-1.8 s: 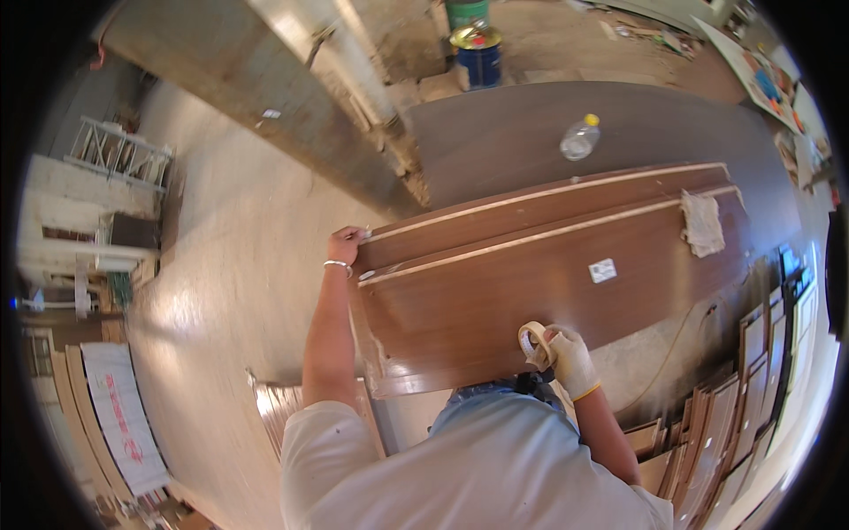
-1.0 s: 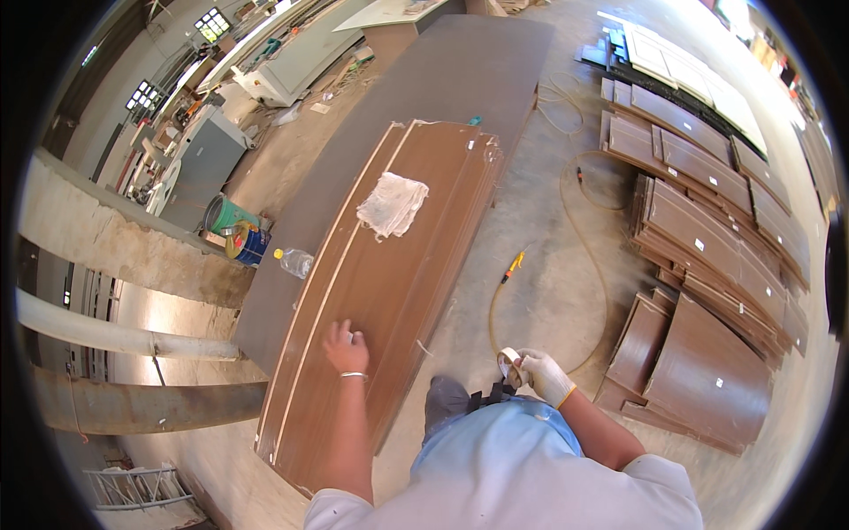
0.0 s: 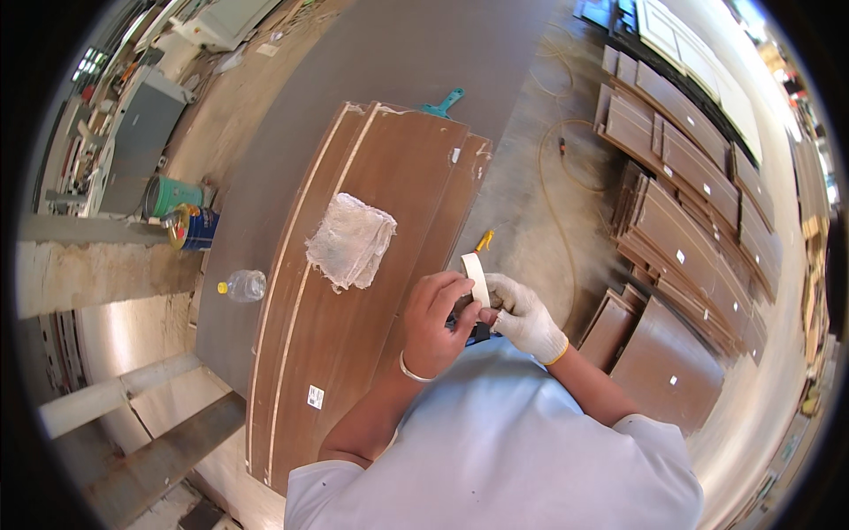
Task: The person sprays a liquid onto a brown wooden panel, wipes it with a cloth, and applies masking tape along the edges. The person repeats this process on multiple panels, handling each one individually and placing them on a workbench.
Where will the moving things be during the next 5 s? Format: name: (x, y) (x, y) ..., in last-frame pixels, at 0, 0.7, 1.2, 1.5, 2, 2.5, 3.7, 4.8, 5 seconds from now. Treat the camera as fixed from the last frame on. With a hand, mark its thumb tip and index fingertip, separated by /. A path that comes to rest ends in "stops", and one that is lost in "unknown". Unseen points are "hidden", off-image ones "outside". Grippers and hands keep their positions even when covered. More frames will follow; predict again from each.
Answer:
masking tape roll: (474, 284) (509, 232) (516, 232) (519, 223) (525, 229) (530, 222) (510, 245) (515, 255) (513, 255)
left hand: (475, 301)/(471, 283) (509, 255)/(505, 250) (517, 254)/(516, 250) (524, 245)/(522, 242) (526, 254)/(522, 245) (530, 242)/(525, 234) (503, 229)/(505, 222) (462, 180)/(464, 180) (462, 179)/(464, 180)
right hand: (482, 311)/(468, 284) (521, 261)/(506, 247) (530, 256)/(517, 245) (539, 248)/(523, 238) (543, 240)/(527, 233) (545, 236)/(536, 235) (513, 235)/(502, 242) (521, 248)/(509, 254) (519, 247)/(508, 254)

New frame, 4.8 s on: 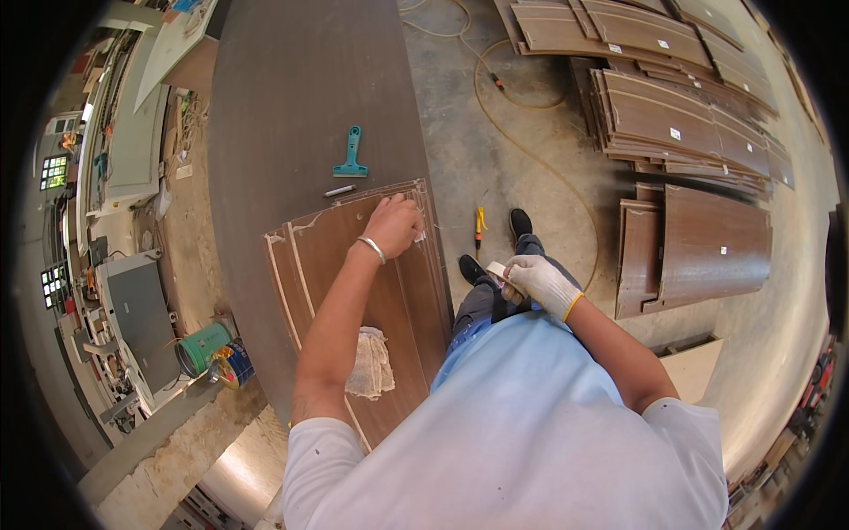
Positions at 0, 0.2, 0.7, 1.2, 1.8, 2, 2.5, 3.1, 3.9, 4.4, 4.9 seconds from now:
masking tape roll: (504, 280) (502, 279) (502, 280) (504, 283) (500, 282) (499, 279) (504, 264) (548, 232) (416, 157) (398, 145) (385, 143)
left hand: (413, 233)/(415, 234) (413, 232)/(415, 233) (413, 224)/(403, 215) (419, 231)/(404, 217) (416, 235)/(403, 211) (425, 228)/(407, 209) (418, 210)/(407, 206) (425, 239)/(399, 232) (456, 268)/(420, 255) (443, 245)/(414, 225) (440, 242)/(409, 219)
right hand: (506, 270)/(499, 280) (504, 269)/(498, 279) (505, 271)/(498, 279) (507, 272)/(499, 281) (502, 267)/(498, 277) (504, 262)/(498, 271) (504, 236)/(497, 244) (537, 224)/(534, 225) (428, 157)/(422, 154) (417, 153)/(400, 144) (502, 206)/(489, 196)

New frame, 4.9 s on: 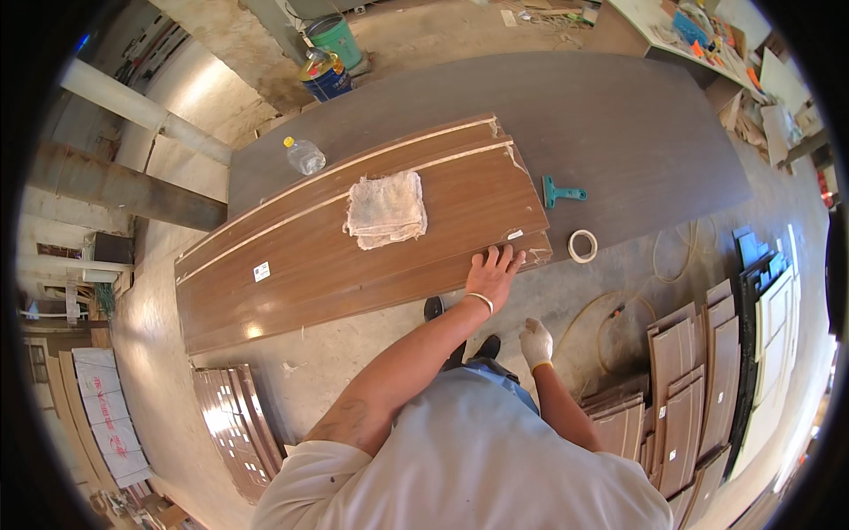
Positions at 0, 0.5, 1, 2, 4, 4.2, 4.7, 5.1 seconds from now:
folded whitish cloth: (386, 209) (386, 209) (386, 209) (406, 327) (407, 344) (404, 343) (400, 280) (328, 196)
narrow brown wooden panel: (337, 183) (337, 183) (337, 183) (337, 183) (312, 175) (323, 173) (333, 187) (365, 160)
brown wooden panel with white label: (361, 249) (361, 249) (361, 249) (344, 269) (371, 271) stops
left hand: (501, 280)/(519, 251) (454, 317)/(455, 282) (384, 342)/(375, 321) (305, 238)/(296, 224) (269, 148)/(259, 159) (282, 147)/(273, 157) (295, 169)/(290, 175) (297, 198)/(290, 179)
right hand: (525, 329)/(530, 317) (571, 257)/(575, 246) (503, 235)/(500, 211) (429, 329)/(431, 317) (426, 356)/(429, 333) (420, 361)/(432, 340) (409, 307)/(431, 279) (325, 224)/(325, 206)

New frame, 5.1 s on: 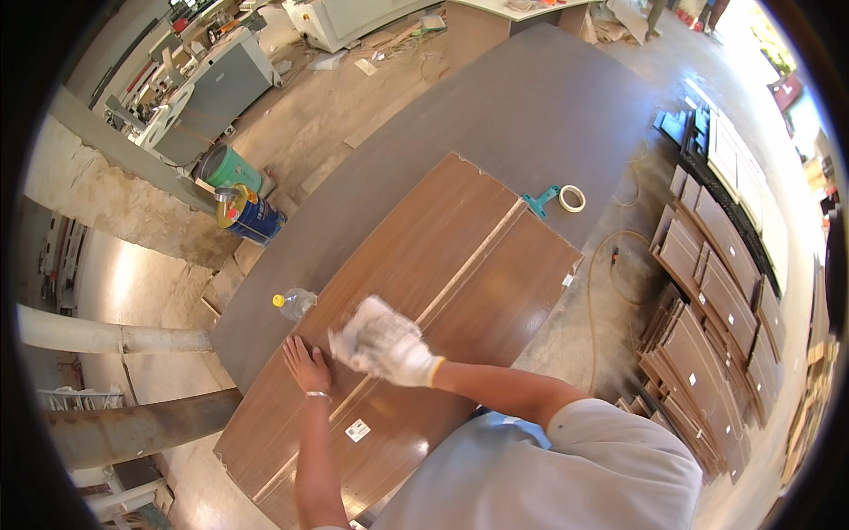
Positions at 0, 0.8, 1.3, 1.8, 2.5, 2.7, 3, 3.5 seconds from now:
folded whitish cloth: (367, 334) (462, 194) (450, 152) (439, 174) (329, 335) (357, 284) (405, 255) (407, 224)
left hand: (316, 350)/(295, 335) (331, 377)/(306, 365) unknown
right hand: (382, 361)/(368, 344) (453, 221)/(444, 205) (446, 172)/(448, 158) (424, 191)/(412, 187) (332, 341)/(322, 324) (356, 298)/(342, 288) (414, 270)/(405, 262) (422, 251)/(401, 223)

